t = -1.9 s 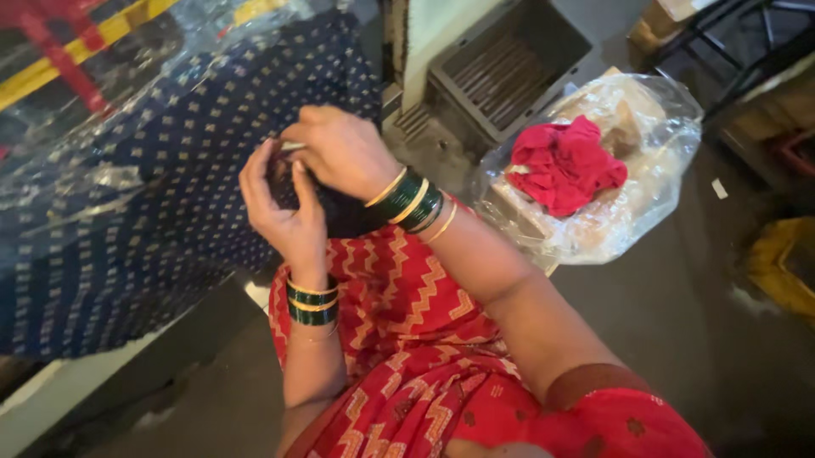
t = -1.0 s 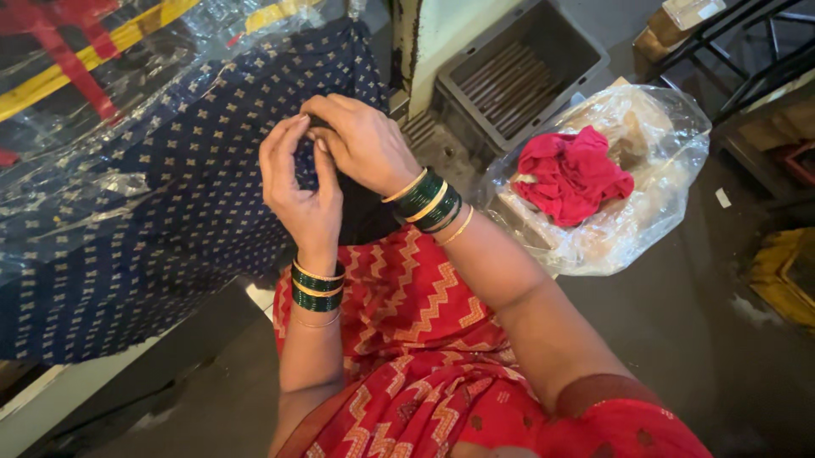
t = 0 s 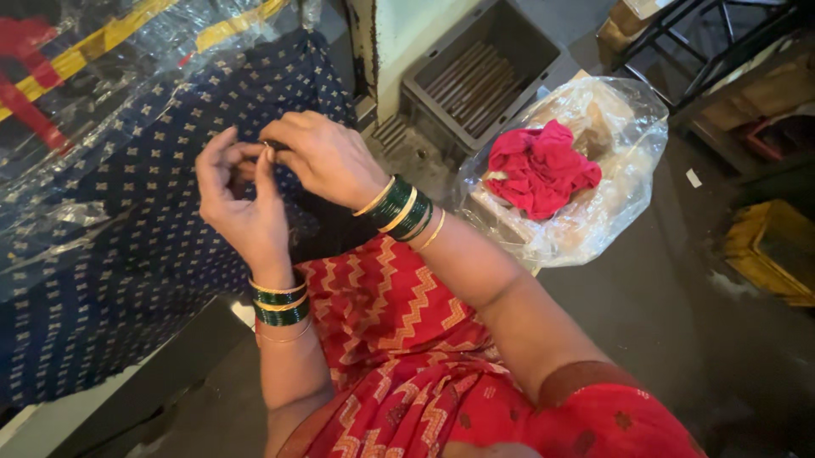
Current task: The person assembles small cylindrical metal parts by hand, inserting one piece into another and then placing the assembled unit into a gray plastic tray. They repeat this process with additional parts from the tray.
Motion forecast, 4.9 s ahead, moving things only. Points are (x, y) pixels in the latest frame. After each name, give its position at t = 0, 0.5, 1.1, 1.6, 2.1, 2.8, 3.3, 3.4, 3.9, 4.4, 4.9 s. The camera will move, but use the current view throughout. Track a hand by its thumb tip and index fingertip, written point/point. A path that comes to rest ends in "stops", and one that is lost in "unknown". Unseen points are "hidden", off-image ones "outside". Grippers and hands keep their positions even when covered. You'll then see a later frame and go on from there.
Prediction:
small hollow metal cylinder: (275, 145) (276, 150) (284, 145) (295, 101) (278, 160) (277, 163) (291, 164) (298, 157) (351, 135) (306, 144) (323, 162)
left hand: (269, 149)/(232, 131) (258, 152)/(244, 147) (276, 162)/(263, 154) (182, 165)/(184, 148) (256, 157)/(241, 152) (261, 160)/(248, 162) (284, 169)/(266, 171) (298, 161)/(274, 155) (268, 196)/(256, 186) (328, 176)/(283, 152) (335, 179)/(311, 156)
right hand: (278, 155)/(269, 135) (278, 162)/(272, 140) (282, 156)/(278, 138) (301, 90)/(281, 79) (270, 168)/(256, 141) (279, 171)/(257, 148) (295, 170)/(276, 152) (302, 160)/(288, 142) (370, 150)/(357, 137) (309, 144)/(283, 130) (325, 152)/(311, 143)

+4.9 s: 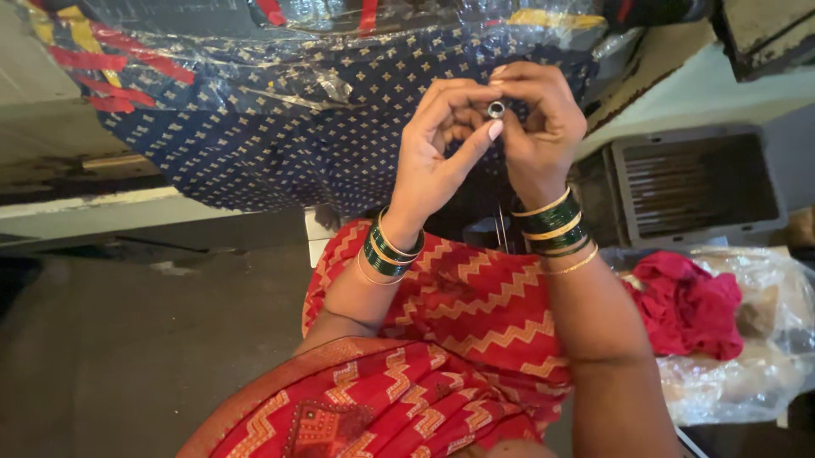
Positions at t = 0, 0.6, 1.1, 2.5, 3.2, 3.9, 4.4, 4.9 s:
small hollow metal cylinder: (497, 109) (488, 113) (485, 126) (498, 127) (494, 127) (496, 137) (507, 131) (513, 126)
left hand: (496, 129)/(494, 96) (487, 130)/(486, 102) (486, 141)/(485, 113) (498, 138)/(487, 115) (462, 110)/(478, 108) (503, 149)/(488, 136) (512, 145)/(495, 128) (521, 150)/(502, 135)
right hand: (501, 105)/(502, 87) (481, 107)/(497, 97) (478, 113)/(504, 107) (478, 121)/(497, 103) (473, 130)/(507, 116) (483, 133)/(490, 104) (497, 140)/(496, 95) (488, 113)/(499, 86)

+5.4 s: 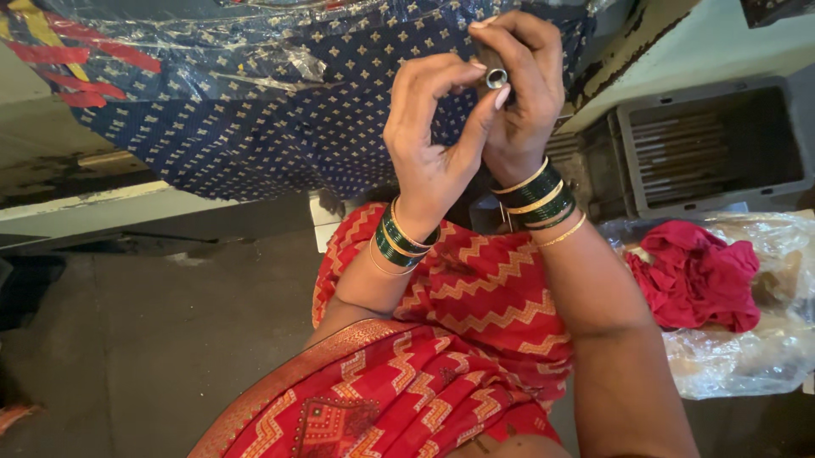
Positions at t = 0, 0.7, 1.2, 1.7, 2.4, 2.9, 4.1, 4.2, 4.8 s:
small hollow metal cylinder: (493, 69) (475, 61) (475, 64) (475, 82) (472, 130) (460, 129) (471, 109) (471, 110) (482, 113)
left hand: (500, 92)/(474, 69) (475, 76)/(441, 54) (474, 80)/(449, 60) (477, 105)/(475, 88) (461, 145)/(472, 136) (433, 128)/(473, 130) (448, 122)/(449, 109) (446, 121)/(449, 109) (467, 131)/(457, 107)
right hand: (482, 75)/(480, 28) (476, 69)/(476, 35) (477, 69)/(486, 37) (459, 110)/(480, 87) (446, 151)/(470, 123) (446, 137)/(469, 121) (475, 108)/(471, 77) (475, 107)/(470, 80) (468, 107)/(476, 86)

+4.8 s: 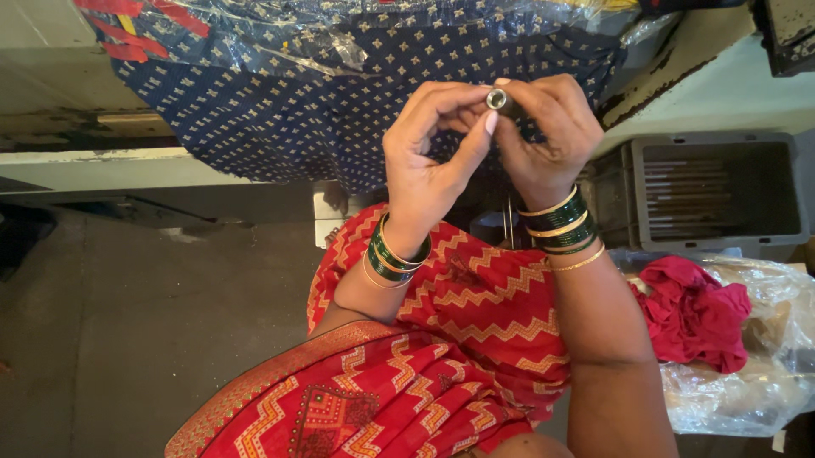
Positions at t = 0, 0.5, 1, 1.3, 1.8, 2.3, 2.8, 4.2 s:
small hollow metal cylinder: (507, 106) (505, 104) (509, 119) (510, 125) (494, 120) (488, 110) stops
left hand: (490, 119)/(485, 94) (493, 119)/(484, 94) (493, 120)/(488, 106) (497, 129)/(488, 112) (489, 119)/(472, 109) (491, 122)/(474, 105) (485, 118)/(472, 106) (480, 118)/(469, 98)
right hand: (493, 101)/(505, 80) (491, 111)/(500, 88) (487, 127)/(495, 102) (498, 134)/(492, 119) (485, 136)/(485, 116) (497, 126)/(482, 116) (481, 127)/(493, 102) (474, 121)/(484, 97)

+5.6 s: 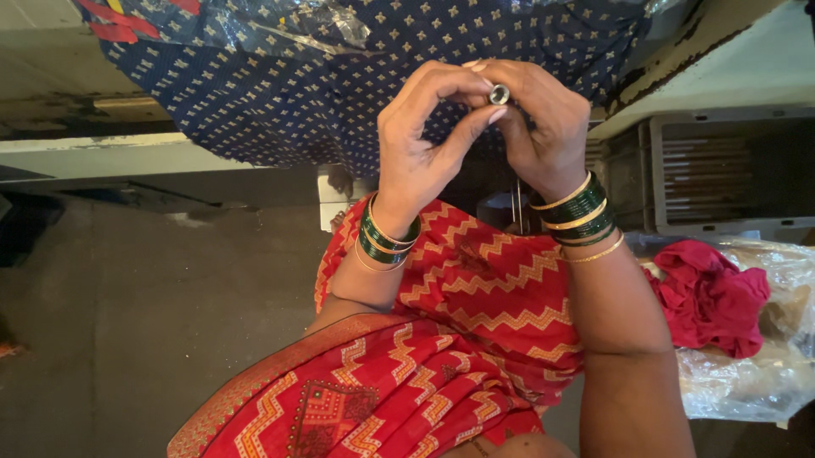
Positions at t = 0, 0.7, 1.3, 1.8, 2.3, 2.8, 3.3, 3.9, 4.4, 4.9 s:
small hollow metal cylinder: (500, 97) (496, 83) (519, 86) (486, 92) (483, 80) (503, 41) (495, 3) outside outside outside
left hand: (496, 109)/(483, 83) (487, 99)/(472, 77) (485, 96)/(479, 82) (469, 98)/(457, 93) (472, 81)/(455, 77) (484, 57)/(477, 32) (501, 85)/(468, 15) (631, 242)/(651, 208) (650, 145)/(658, 127) (619, 179)/(619, 172)
right hand: (479, 95)/(481, 68) (482, 92)/(496, 56) (490, 90)/(499, 59) (472, 103)/(482, 65) (471, 94)/(486, 56) (497, 50)/(514, 23) (489, 20)/outside outside outside outside

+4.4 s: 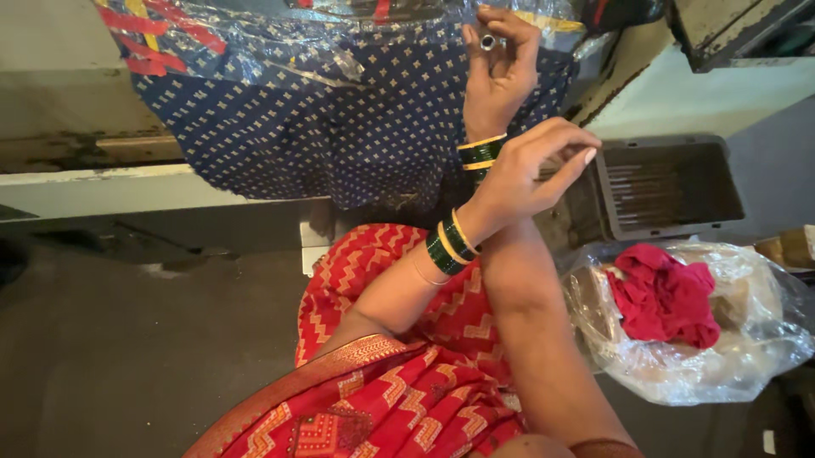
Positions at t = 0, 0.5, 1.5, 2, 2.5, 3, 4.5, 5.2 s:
small hollow metal cylinder: (490, 45) (483, 52) (481, 53) (465, 47) (481, 54) (475, 30) (466, 80) (450, 86)
left hand: (588, 158)/(591, 144) (572, 197)/(570, 191) (558, 189)/(563, 183) (572, 198)/(576, 191) (579, 204)/(583, 198) (565, 192)/(565, 181) (457, 100)/(459, 80) (426, 89)/(444, 75)
right hand: (469, 34)/(494, 27) (458, 44)/(477, 34) (454, 39)/(479, 34) (449, 48)/(464, 26) (461, 47)/(471, 43) (464, 31)/(478, 23) (455, 90)/(468, 67) (445, 86)/(449, 60)

